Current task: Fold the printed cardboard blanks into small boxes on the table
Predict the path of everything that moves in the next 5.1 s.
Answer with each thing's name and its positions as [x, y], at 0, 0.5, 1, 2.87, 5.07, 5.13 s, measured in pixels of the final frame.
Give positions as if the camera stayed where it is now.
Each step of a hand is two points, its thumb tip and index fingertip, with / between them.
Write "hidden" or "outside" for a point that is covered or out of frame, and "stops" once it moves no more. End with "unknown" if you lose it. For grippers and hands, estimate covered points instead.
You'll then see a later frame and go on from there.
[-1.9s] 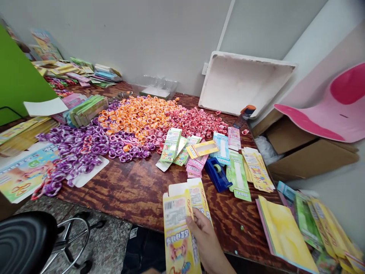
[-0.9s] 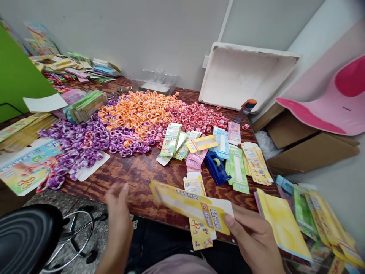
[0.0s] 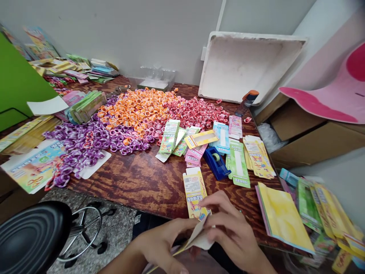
yellow printed cardboard box: [187, 245] [182, 221] [192, 216] [192, 232] [196, 253] [196, 254]
left hand: outside/[206, 253] [201, 231]/[197, 197] [176, 184]/[180, 203] [198, 204]/[205, 209] [196, 243]/[205, 246] [195, 241]/[204, 247]
right hand: [209, 231]/[202, 226] [193, 226]/[197, 196] [189, 239]/[179, 212] [193, 221]/[219, 192] [205, 262]/[184, 234] [202, 244]/[185, 226]

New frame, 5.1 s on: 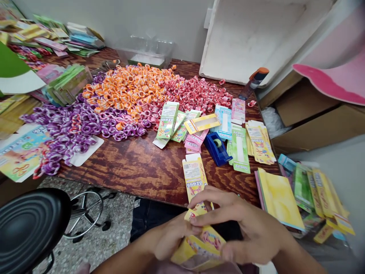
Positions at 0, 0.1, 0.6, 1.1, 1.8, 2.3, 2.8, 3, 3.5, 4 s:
yellow printed cardboard box: [200, 245] [199, 245] [198, 248] [191, 235] [184, 230] [183, 233] [177, 231] [164, 216] [196, 118] [195, 111]
yellow printed cardboard box: [197, 185] [197, 185] [197, 185] [197, 185] [197, 185] [197, 185] [197, 185] [197, 185] [197, 185] [211, 204]
left hand: [198, 232]/[207, 234] [197, 230]/[207, 235] [195, 251]/[204, 254] [192, 225]/[208, 224] [193, 206]/[206, 209] [180, 205]/[196, 205] [168, 205]/[179, 198] [150, 199]/[161, 198] [189, 203]/[188, 190] [196, 234]/[203, 218]
right hand: [211, 258]/[187, 228] [206, 237]/[187, 218] [214, 244]/[210, 248] [210, 209]/[205, 212] [197, 220]/[193, 205] [193, 211]/[185, 212] [183, 227]/[191, 201] [178, 238]/[177, 215] [204, 141]/[202, 140] [218, 196]/[213, 190]

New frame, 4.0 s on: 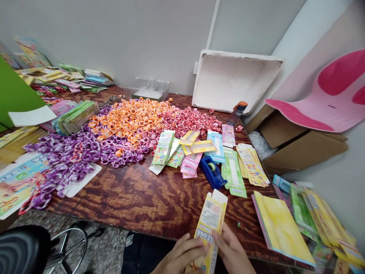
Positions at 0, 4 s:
yellow printed cardboard box: [208, 234] [192, 210]
left hand: outside/[202, 254] [182, 202]/[188, 206]
right hand: [216, 225]/[211, 219] [197, 241]/[190, 225]

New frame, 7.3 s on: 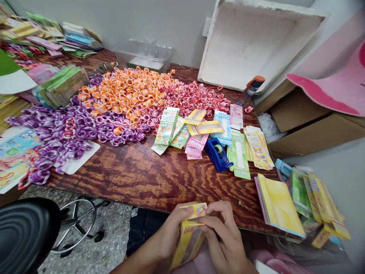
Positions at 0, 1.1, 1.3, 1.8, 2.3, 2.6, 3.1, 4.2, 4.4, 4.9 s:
yellow printed cardboard box: [189, 235] [182, 237] [180, 243] [182, 236] [189, 226] [188, 227] [195, 224] [192, 234] [186, 232] [176, 240]
left hand: [194, 209]/[205, 221] [182, 231]/[189, 216] [177, 224]/[190, 216] [192, 237]/[197, 230] [186, 228]/[198, 214] [189, 233]/[195, 219] [201, 223]/[209, 231] [190, 198]/[203, 243] [187, 192]/[197, 227] [184, 211]/[192, 209]
right hand: [208, 223]/[196, 221] [189, 245]/[182, 224] [193, 247]/[189, 226] [189, 233]/[190, 251] [197, 218]/[191, 216] [196, 232]/[188, 222] [206, 229]/[200, 226] [209, 236]/[196, 231] [204, 228]/[189, 224] [188, 219]/[180, 213]

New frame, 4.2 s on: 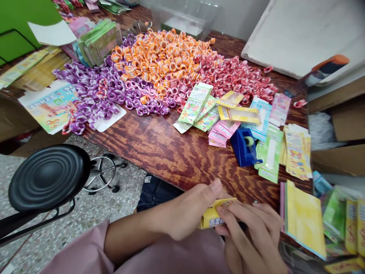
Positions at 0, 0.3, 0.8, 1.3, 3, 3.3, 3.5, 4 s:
yellow printed cardboard box: [213, 215] [205, 211] [189, 214] [195, 212] [199, 214] [198, 209] [199, 210] [194, 205]
left hand: [225, 180]/[226, 228] [218, 173]/[219, 211] [203, 191]/[211, 192] [211, 224]/[217, 223] unknown
right hand: [229, 223]/[215, 213] [222, 213]/[207, 204] [203, 200]/[198, 191] [211, 208]/[211, 197] [211, 219]/[208, 200] [222, 217]/[225, 201] [210, 224]/[213, 202] [214, 207]/[219, 194]

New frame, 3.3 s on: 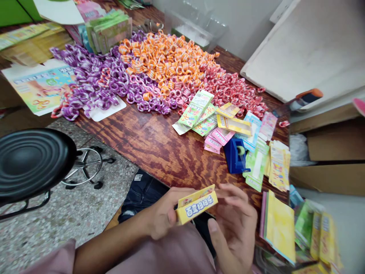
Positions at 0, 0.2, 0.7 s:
left hand: [179, 222]/[212, 213] [192, 237]/[211, 195] [199, 243]/[204, 182]
right hand: [216, 216]/[222, 200] [204, 223]/[210, 201] [209, 206]/[215, 194]

